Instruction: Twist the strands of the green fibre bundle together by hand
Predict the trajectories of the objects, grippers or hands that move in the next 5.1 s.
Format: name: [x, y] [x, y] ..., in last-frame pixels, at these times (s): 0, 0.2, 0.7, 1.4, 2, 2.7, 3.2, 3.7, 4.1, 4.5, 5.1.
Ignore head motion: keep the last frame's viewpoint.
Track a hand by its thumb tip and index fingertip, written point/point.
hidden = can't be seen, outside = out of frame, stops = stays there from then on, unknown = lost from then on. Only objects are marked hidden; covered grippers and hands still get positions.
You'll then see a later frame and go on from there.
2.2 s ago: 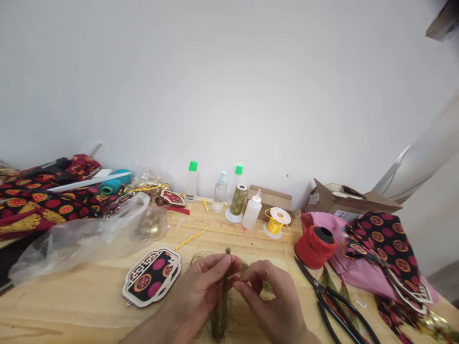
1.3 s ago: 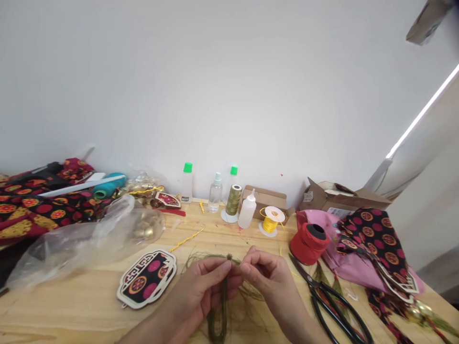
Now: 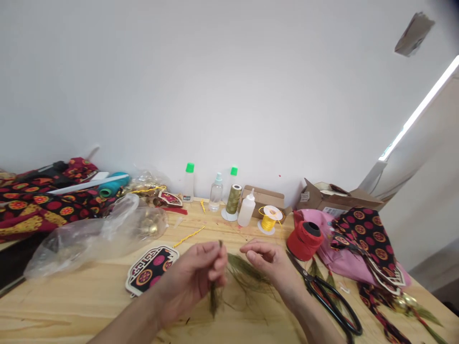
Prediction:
knotted green fibre tassel bundle: [214, 285] [166, 266] [188, 274] [191, 288] [199, 290] [211, 298] [215, 304] [215, 303] [211, 285] [219, 289] [214, 296]
left hand: [222, 249]/[221, 260] [175, 213]/[164, 211] [202, 223]/[200, 223] [213, 243]/[213, 248] [219, 246]/[223, 250] [233, 280]/[234, 300] [232, 291]/[227, 297] unknown
right hand: [246, 254]/[241, 255] [239, 270]/[235, 269] [244, 288]/[243, 285] [252, 245]/[255, 248] [228, 279]/[241, 275] [238, 265]/[230, 269] [235, 278]/[230, 276] [236, 275]/[238, 280] [241, 265]/[243, 273] [234, 259]/[233, 265] [235, 256]/[234, 265]

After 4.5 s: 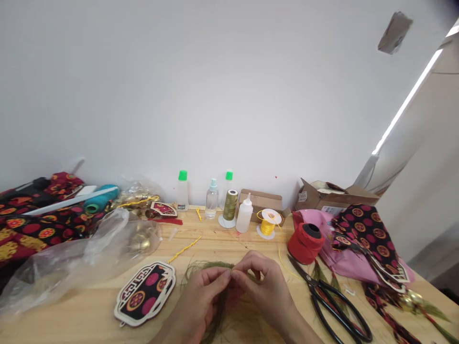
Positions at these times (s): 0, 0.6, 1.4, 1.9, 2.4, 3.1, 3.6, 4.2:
knotted green fibre tassel bundle: [219, 308] [213, 316] [209, 317] [213, 315] [213, 316] [212, 318] stops
left hand: [237, 272]/[242, 276] [234, 271]/[231, 292] [232, 269]/[229, 291] [234, 274]/[235, 292] [234, 276]/[235, 296] [234, 276]/[234, 295] [233, 273]/[230, 295] [234, 278]/[237, 294]
right hand: [234, 272]/[233, 278] [234, 268]/[234, 278] [234, 271]/[233, 267] [239, 276]/[237, 277] [242, 275]/[241, 282] [237, 269]/[240, 277] [237, 270]/[243, 279] [238, 275]/[239, 284]

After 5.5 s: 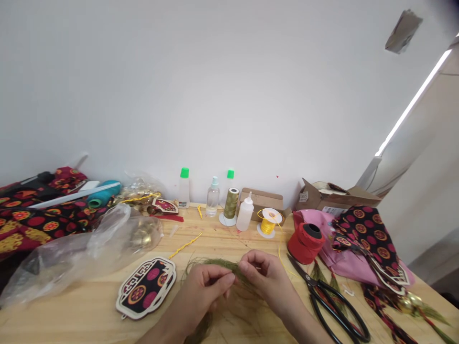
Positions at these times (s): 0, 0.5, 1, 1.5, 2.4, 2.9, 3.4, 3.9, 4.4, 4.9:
knotted green fibre tassel bundle: [209, 315] [211, 304] [201, 299] [178, 291] [192, 304] [219, 302] [218, 301] [218, 302] [219, 308] [215, 316]
left hand: [236, 274]/[234, 293] [228, 261]/[234, 268] [192, 239]/[186, 240] [185, 238]/[182, 236] [207, 251]/[204, 257] [227, 268]/[228, 270] [224, 265]/[227, 264] [223, 264]/[228, 264] [232, 268]/[236, 277] [236, 282]/[236, 303]
right hand: [239, 263]/[242, 273] [224, 282]/[208, 295] [229, 343]/outside [251, 318]/[247, 287] [246, 266]/[251, 274] [234, 279]/[235, 284] [229, 287]/[235, 290] [226, 294]/[231, 293] [236, 270]/[237, 276] [235, 273]/[237, 283]

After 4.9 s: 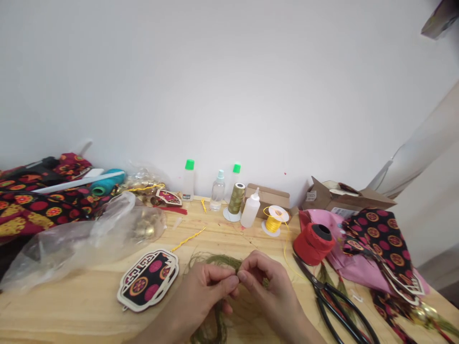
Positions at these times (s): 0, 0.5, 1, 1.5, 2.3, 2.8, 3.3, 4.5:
knotted green fibre tassel bundle: [219, 315] [194, 279] [182, 273] [184, 277] [187, 282] [189, 288] [196, 289] [214, 296]
left hand: [242, 281]/[241, 303] [194, 231]/[192, 230] [179, 222]/[176, 221] [184, 226]/[184, 226] [190, 228]/[190, 230] [197, 235]/[198, 238] [219, 247]/[222, 255] [229, 258]/[239, 258]
right hand: [240, 271]/[242, 281] [260, 277]/[261, 276] [233, 318]/[236, 294] [255, 311]/[252, 295] [255, 291]/[251, 290] [260, 282]/[256, 289] [242, 266]/[243, 273] [231, 268]/[228, 277]

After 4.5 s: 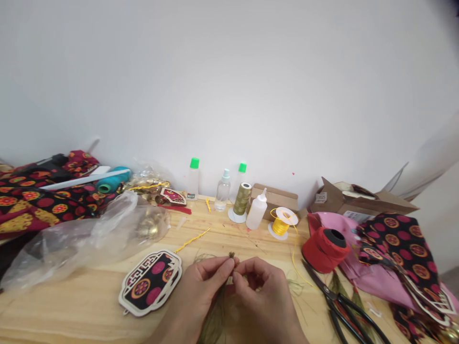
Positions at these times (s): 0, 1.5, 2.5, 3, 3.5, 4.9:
knotted green fibre tassel bundle: [219, 304] [219, 307] [218, 316] [224, 310] [199, 265] [173, 285]
left hand: [235, 263]/[246, 263] [236, 262]/[242, 272] [241, 273]/[246, 287] [244, 273]/[249, 285] [174, 217]/[172, 211] [192, 223]/[193, 229]
right hand: [236, 273]/[233, 282] [239, 265]/[237, 268] [239, 268]/[233, 266] [246, 264]/[234, 251] [244, 305]/[238, 322] [219, 328]/[225, 336]

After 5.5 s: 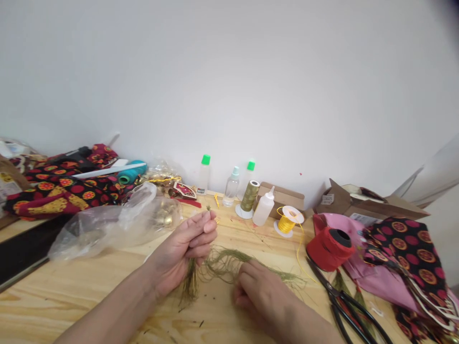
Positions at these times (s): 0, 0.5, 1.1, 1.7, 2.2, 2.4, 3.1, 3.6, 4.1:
knotted green fibre tassel bundle: [192, 266] [221, 283] [225, 284] [226, 284] [226, 286] [226, 286] [222, 287] stops
left hand: [211, 215]/[213, 220] [239, 242]/[244, 249] [242, 248]/[245, 251] [242, 248]/[248, 251] [244, 249]/[250, 250] [245, 250]/[253, 251] [243, 246]/[249, 245] [247, 250]/[253, 253] [243, 247]/[249, 247]
right hand: [241, 293]/[239, 306] [252, 255]/[252, 265] [252, 256]/[250, 260] [253, 255]/[251, 259] [252, 257]/[250, 258] [251, 258]/[249, 257] [251, 255]/[255, 245] [248, 258]/[252, 246] [247, 261]/[251, 247]

